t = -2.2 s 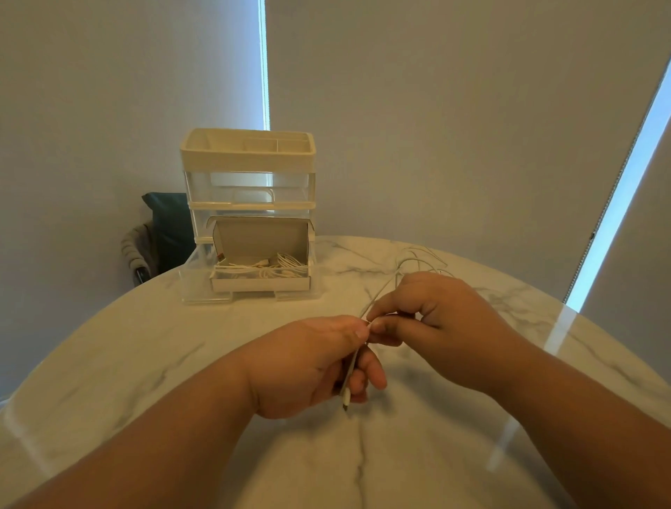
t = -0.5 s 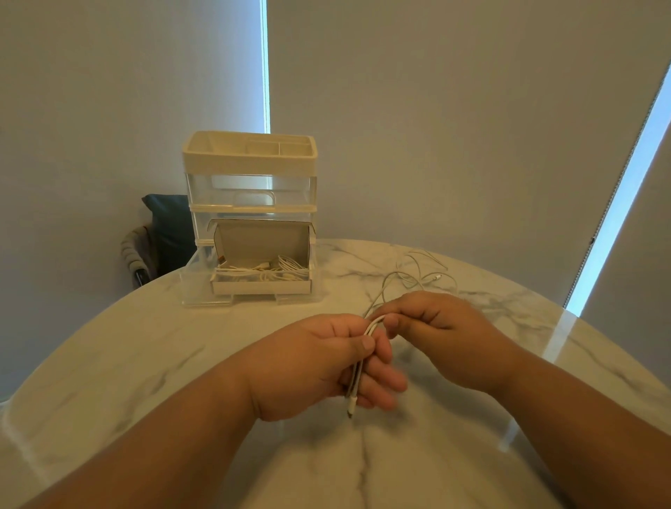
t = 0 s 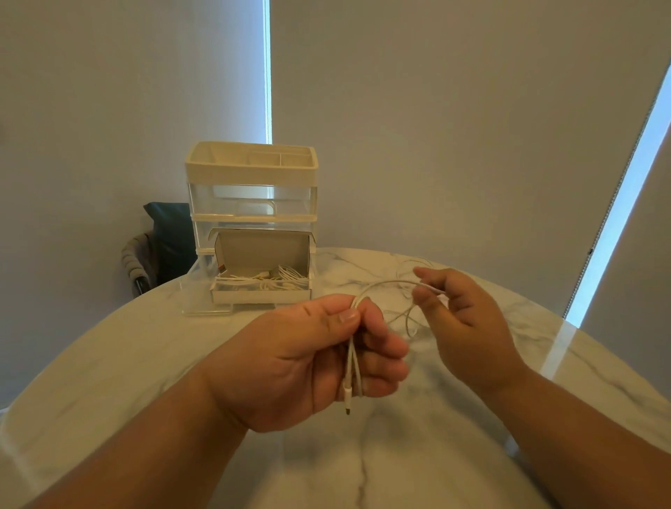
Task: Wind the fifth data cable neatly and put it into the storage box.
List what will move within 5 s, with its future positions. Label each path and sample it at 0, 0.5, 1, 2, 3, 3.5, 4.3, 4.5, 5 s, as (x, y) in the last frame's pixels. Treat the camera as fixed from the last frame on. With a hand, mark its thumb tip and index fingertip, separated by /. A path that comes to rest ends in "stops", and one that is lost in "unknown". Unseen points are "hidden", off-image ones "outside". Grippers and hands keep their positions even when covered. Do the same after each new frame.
white data cable: (362, 295) (324, 311) (319, 317) (337, 335) (366, 351) (380, 346) (351, 307) (328, 302) (306, 278)
left hand: (368, 312)/(390, 329) (306, 269)/(339, 261) (308, 287)/(325, 276) (332, 306)/(353, 303) (368, 362)/(373, 384) (367, 350)/(361, 386) (320, 277)/(323, 294) (293, 268)/(298, 278) (265, 256)/(266, 263)
right hand: (419, 289)/(410, 292) (365, 365)/(357, 373) (354, 400)/(336, 398) (371, 340)/(368, 350) (362, 346)/(357, 353) (385, 333)/(399, 337) (368, 340)/(346, 339) (350, 364)/(326, 350) (392, 338)/(375, 331)

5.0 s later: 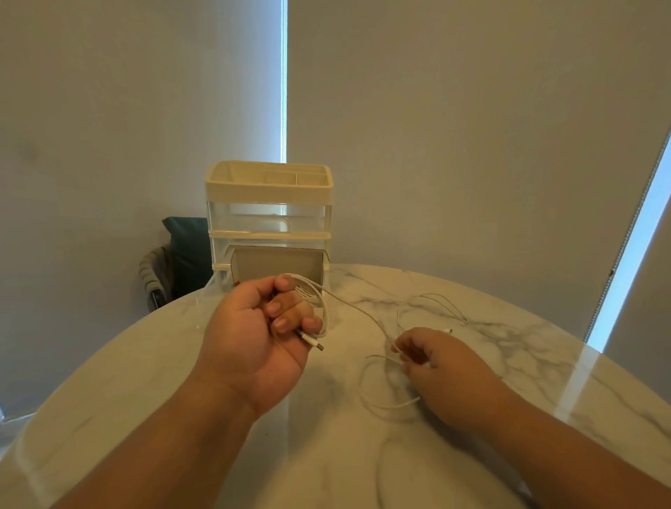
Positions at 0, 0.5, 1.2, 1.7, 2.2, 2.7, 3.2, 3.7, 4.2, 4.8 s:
white data cable: (322, 298) (304, 291) (346, 312) (294, 281) (319, 284) (359, 310) (396, 333) (359, 298) (332, 296) (325, 294)
left hand: (282, 277)/(284, 284) (257, 273)/(262, 279) (320, 295)/(328, 315) (251, 267)/(261, 279) (290, 277)/(310, 301) (320, 304)/(326, 336) (369, 319)/(359, 345) (313, 280)/(308, 296) (277, 256)/(291, 261) (291, 262)/(313, 254)
right hand: (407, 360)/(390, 353) (409, 385)/(410, 387) (387, 384)/(393, 313) (384, 359)/(363, 345) (330, 415)/(327, 379) (456, 285)/(437, 290) (414, 329)/(407, 292) (415, 312)/(416, 302) (379, 361)/(360, 351) (357, 355)/(349, 391)

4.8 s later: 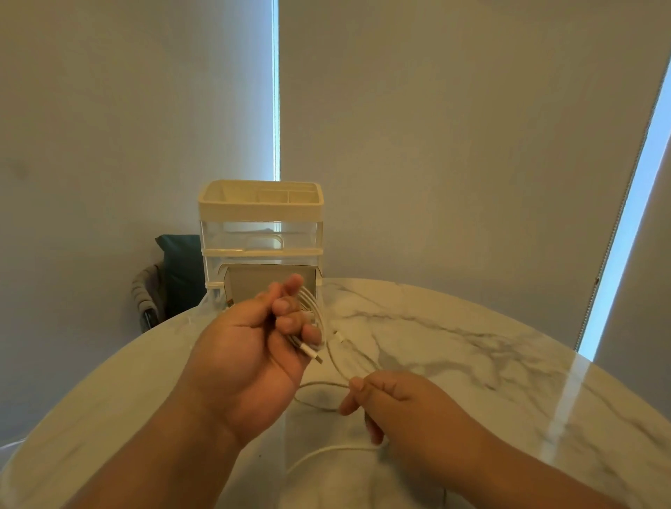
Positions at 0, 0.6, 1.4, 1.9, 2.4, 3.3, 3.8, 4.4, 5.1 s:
white data cable: (316, 313) (306, 335) (347, 331) (356, 342) (361, 346) (368, 369) (343, 365) (397, 389) (347, 340)
left hand: (282, 283)/(303, 274) (285, 289)/(313, 278) (358, 337)/(381, 329) (360, 346)/(387, 339) (364, 351)/(371, 376) (377, 368)/(382, 388) (343, 368)/(352, 377) (379, 405)/(367, 422) (342, 361)/(350, 388)
right hand: (349, 372)/(341, 409) (334, 394)/(360, 420) (365, 364)/(340, 380) (375, 365)/(348, 366) (387, 329)/(377, 362) (388, 352)/(373, 294) (357, 376)/(342, 361) (428, 310)/(439, 290) (440, 340)/(415, 311)

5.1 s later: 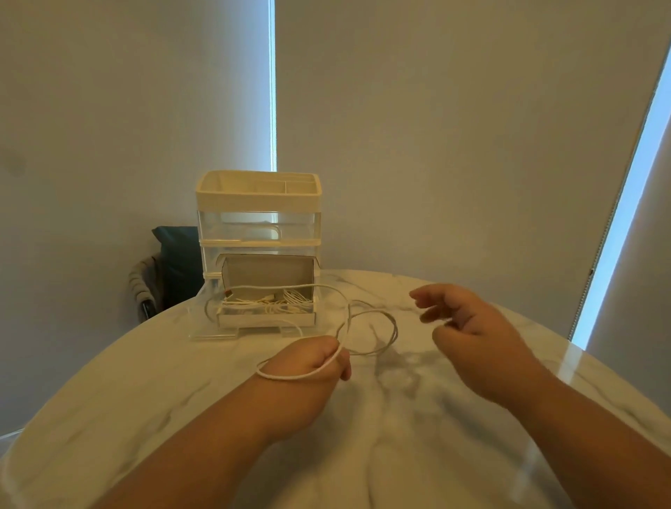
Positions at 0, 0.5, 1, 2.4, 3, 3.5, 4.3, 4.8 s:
white data cable: (345, 327) (327, 316) (410, 363) (286, 322) (337, 310) (349, 321) (288, 297) (317, 329)
left hand: (340, 348)/(348, 374) (317, 333)/(324, 355) (434, 449)/(419, 475) (272, 287)/(286, 277) (339, 317)/(363, 290) (365, 331)/(373, 356) (296, 309)/(308, 322) (316, 336)/(331, 347)
right hand: (436, 328)/(411, 299) (391, 362)/(388, 383) (433, 284)/(412, 286) (332, 406)/(311, 394) (367, 346)/(339, 355) (370, 336)/(364, 359) (408, 384)/(416, 402) (499, 255)/(504, 279)

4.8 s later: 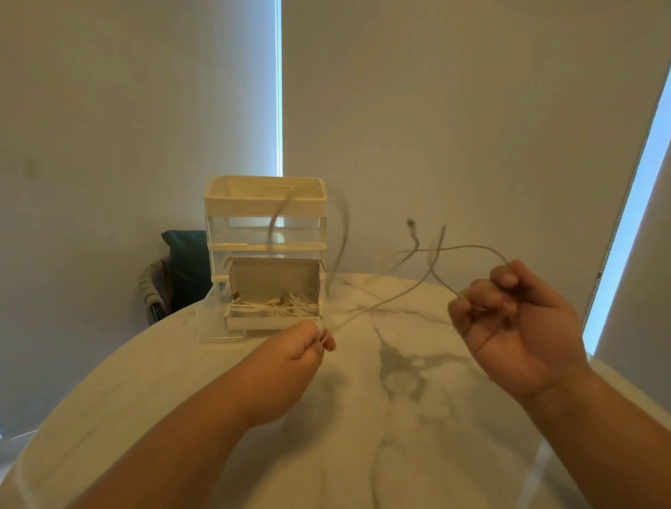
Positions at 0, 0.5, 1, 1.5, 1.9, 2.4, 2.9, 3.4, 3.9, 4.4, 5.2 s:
white data cable: (323, 331) (348, 354) (350, 327) (344, 325) (361, 344) (385, 357) (342, 323) (390, 355) (348, 361) (340, 349) (377, 335)
left hand: (322, 338)/(336, 349) (344, 362)/(358, 377) (336, 334)/(358, 352) (348, 333)/(361, 347) (368, 355)/(375, 371) (375, 342)/(377, 385) (344, 324)/(342, 356) (373, 320)/(379, 356) (351, 298)/(373, 315) (331, 298)/(355, 294) (337, 292)/(349, 306)
right hand: (503, 259)/(507, 282) (418, 323)/(399, 319) (424, 329)/(396, 308) (391, 323)/(377, 325) (394, 329)/(378, 323) (404, 332)/(384, 326) (404, 326)/(386, 338) (391, 331)/(374, 349) (357, 346)/(358, 382) (349, 384)/(369, 349) (386, 335)/(363, 334)

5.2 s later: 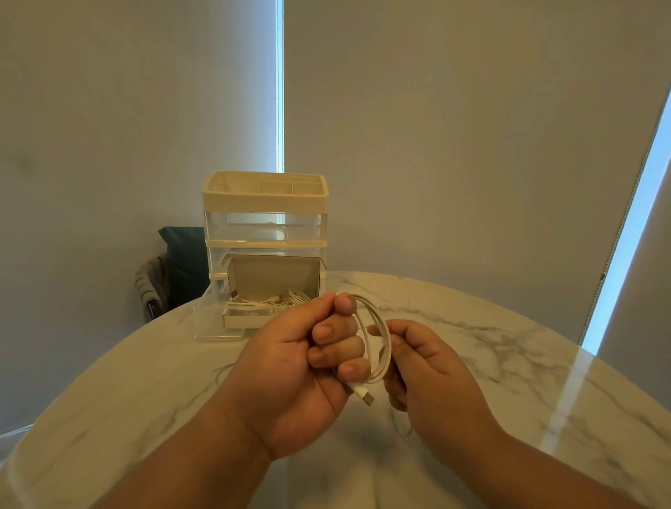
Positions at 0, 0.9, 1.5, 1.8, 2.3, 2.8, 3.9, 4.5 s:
white data cable: (382, 336) (344, 311) (348, 351) (370, 370) (324, 329) (329, 345) (379, 350) (356, 365)
left hand: (341, 291)/(354, 306) (368, 332)/(379, 331) (350, 363)/(350, 372) (378, 374)/(358, 391) (324, 321)/(330, 356) (340, 347)/(329, 368) (357, 302)/(364, 326) (350, 313)/(390, 343)
right hand: (389, 336)/(366, 334) (368, 359)/(356, 386) (396, 352)/(387, 345) (407, 325)/(395, 324) (428, 308)/(440, 241) (323, 445)/(318, 442) (362, 362)/(346, 361) (370, 339)/(352, 359)

